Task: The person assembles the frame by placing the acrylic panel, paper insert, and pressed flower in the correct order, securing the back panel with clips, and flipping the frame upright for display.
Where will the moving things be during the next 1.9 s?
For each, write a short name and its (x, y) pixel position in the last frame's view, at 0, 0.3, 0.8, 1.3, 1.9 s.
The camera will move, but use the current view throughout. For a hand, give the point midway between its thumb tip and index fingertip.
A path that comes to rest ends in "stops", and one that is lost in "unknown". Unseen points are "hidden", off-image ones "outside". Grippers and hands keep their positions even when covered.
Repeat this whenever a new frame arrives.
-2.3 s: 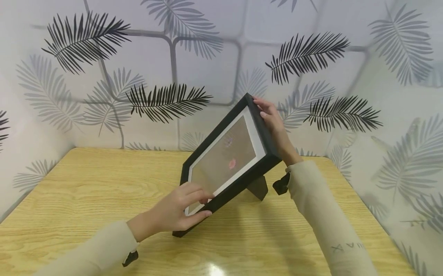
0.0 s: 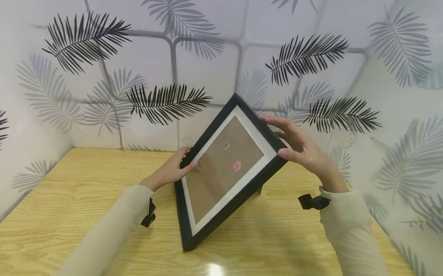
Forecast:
left hand: (198, 153) (190, 157) (182, 167) (175, 178) unknown
right hand: (269, 134) (274, 131) (278, 124) (273, 115) unknown

